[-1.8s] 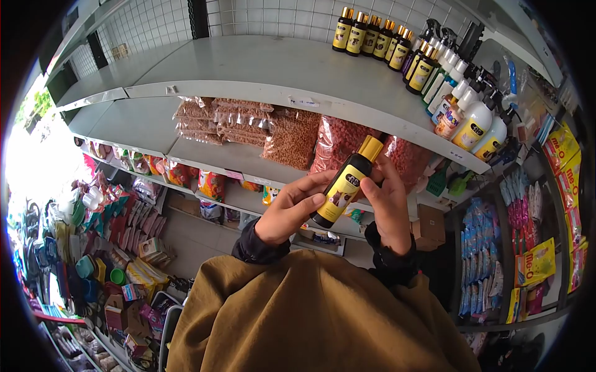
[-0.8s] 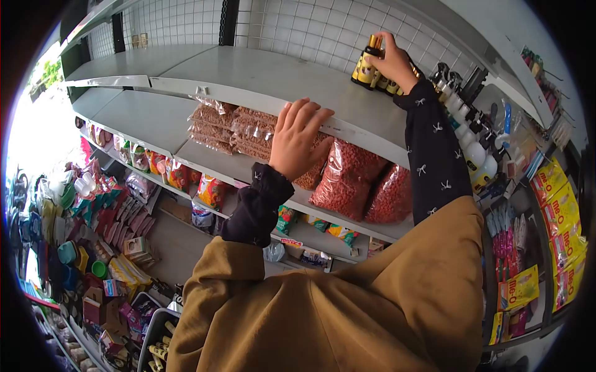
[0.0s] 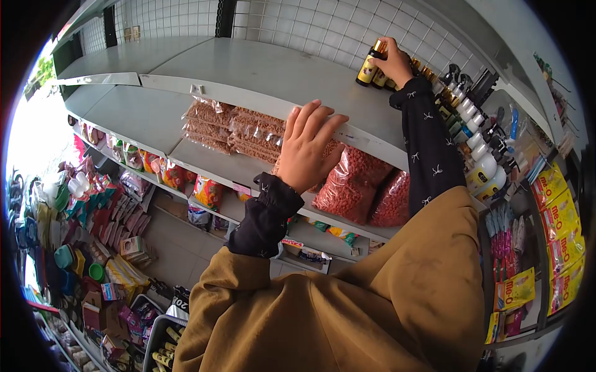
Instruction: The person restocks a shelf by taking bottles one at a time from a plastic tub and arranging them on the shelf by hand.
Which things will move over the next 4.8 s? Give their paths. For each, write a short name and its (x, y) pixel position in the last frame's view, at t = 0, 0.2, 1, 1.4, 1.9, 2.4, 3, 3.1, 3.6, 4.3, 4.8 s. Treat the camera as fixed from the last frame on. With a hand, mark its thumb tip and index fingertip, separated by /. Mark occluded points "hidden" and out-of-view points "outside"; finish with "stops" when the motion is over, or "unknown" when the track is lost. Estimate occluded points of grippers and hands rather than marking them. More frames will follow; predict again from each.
dark bottle with yellow label and gold cap: hidden hidden hidden hidden (164, 365) (164, 365) (167, 366) (170, 360) (196, 338) (286, 245) (361, 229)
left hand: (338, 145)/(343, 119) (339, 147)/(344, 120) (338, 148)/(344, 118) (301, 201)/(298, 172) (221, 342)/(212, 338) (184, 366)/outside outside outside (168, 337)/(158, 327) (287, 281)/(276, 251) (352, 263)/(349, 235)
right hand: (369, 60)/(380, 42) (370, 59)/(380, 39) (381, 44)/(394, 27) (341, 184)/(349, 138) (210, 320)/(201, 312) (211, 354)/(200, 350) (199, 351)/(191, 346) (196, 349)/(188, 343) (211, 339)/(201, 337) (298, 269)/(281, 248) (392, 206)/(381, 180)

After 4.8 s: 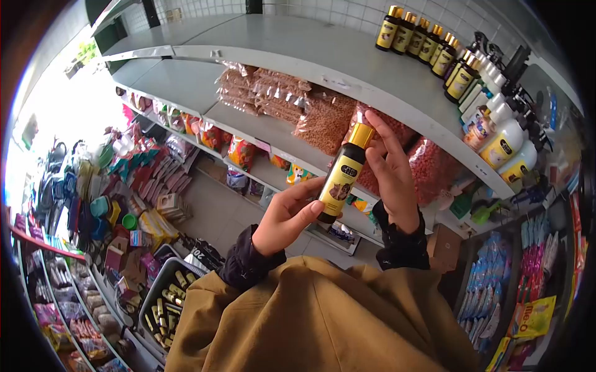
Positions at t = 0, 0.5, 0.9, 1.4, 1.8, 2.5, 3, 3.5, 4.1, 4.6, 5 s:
dark bottle with yellow label and gold cap: (344, 174) (375, 161) (404, 152) (411, 13) (395, 12) (419, 12) (426, 26) (431, 38) (437, 24) (413, 13) (366, 5)
left hand: (322, 205)/(331, 180) (349, 192)/(361, 167) (373, 172)/(383, 153) (371, 105)/(374, 82) (371, 107)/(373, 87) (366, 106)/(373, 87) (361, 103)/(372, 85) (360, 105)/(371, 85) (361, 105)/(370, 85) (351, 54)/(360, 37) (340, 47)/(332, 37)
right hand: (371, 147)/(365, 122) (402, 136)/(397, 111) (431, 123)/(424, 102) outside outside outside (435, 9)/(442, 5) (439, 21)/(446, 16) (453, 9)/(458, 7) outside outside

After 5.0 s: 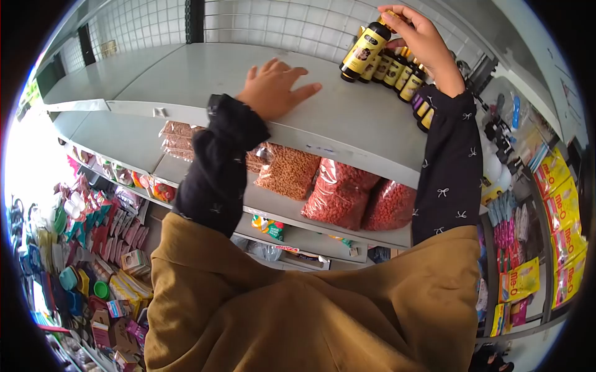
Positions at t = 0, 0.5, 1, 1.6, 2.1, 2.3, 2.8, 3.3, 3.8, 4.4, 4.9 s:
dark bottle with yellow label and gold cap: (365, 49) (330, 31) (334, 38) (339, 46) stops
left hand: (314, 93)/(298, 76) (317, 101)/(306, 76) (321, 104)/(306, 84) stops
right hand: (385, 14)/(381, 17) (335, 7)/(338, 2) (339, 15)/(343, 12) (345, 24)/(348, 24) (343, 24)/(348, 24) (342, 26)/(348, 25) outside (173, 88)/(173, 67) (137, 309)/(135, 298) (197, 359)/(188, 357) outside

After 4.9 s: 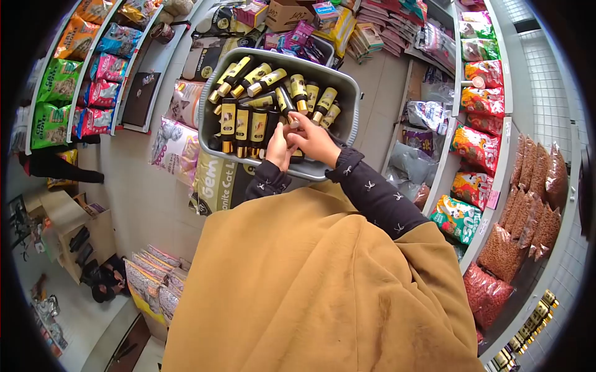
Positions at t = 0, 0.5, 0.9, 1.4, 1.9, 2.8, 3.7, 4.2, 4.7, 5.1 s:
dark bottle with yellow label and pale gold cap: (286, 105) (303, 115) (409, 160) (490, 272) (491, 330) (515, 366) (520, 355) (513, 358) stops
left hand: (278, 122)/(293, 124) (284, 118)/(290, 117) (376, 155)/(382, 150) (467, 285)/(481, 258) (470, 333)/(491, 315) (518, 320)/(529, 325) unknown
right hand: (290, 136)/(290, 118) (325, 121)/(326, 111) (450, 160)/(443, 146) (510, 276)/(518, 259) (495, 341)/(510, 329) unknown

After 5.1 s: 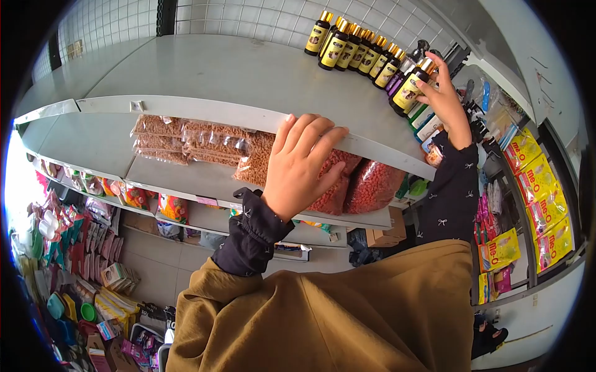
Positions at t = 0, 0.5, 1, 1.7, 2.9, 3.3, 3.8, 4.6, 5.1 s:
dark bottle with yellow label and pale gold cap: (411, 88) (397, 64) (391, 72) (392, 74) (367, 58) (339, 45) (318, 38) (304, 27) (303, 33)
right hand: (418, 81)/(425, 55) (403, 57)/(411, 33) (393, 64)/(394, 42) (394, 66)/(394, 51) (382, 36)/(381, 31) (351, 18)/(350, 13) (326, 12)/(324, 8) outside (306, 8)/(307, 6)

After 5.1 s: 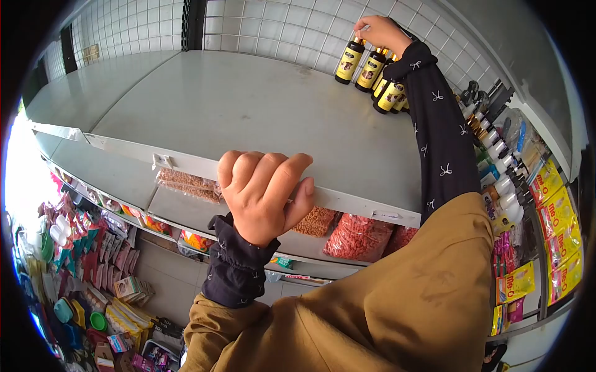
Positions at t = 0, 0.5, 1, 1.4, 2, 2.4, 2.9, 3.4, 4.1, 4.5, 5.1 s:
dark bottle with yellow label and pale gold cap: (349, 60) (353, 62) (356, 63) (356, 63) (372, 77) (392, 97) stops
dark bottle with yellow label and gold cap: hidden hidden hidden hidden hidden hidden outside outside outside outside (287, 351)
left hand: (302, 177)/(305, 160) (303, 177)/(301, 169) (301, 178)/(296, 174) (303, 177)/(297, 176) (292, 189)/(292, 174) outside outside outside outside outside outside/(261, 358)
right hand: (358, 34)/(358, 31) (361, 34)/(360, 31) (366, 36)/(363, 32) (362, 38)/(363, 34) (274, 6)/outside (157, 370)/(130, 363) outside outside outside outside (326, 354)/(295, 347)

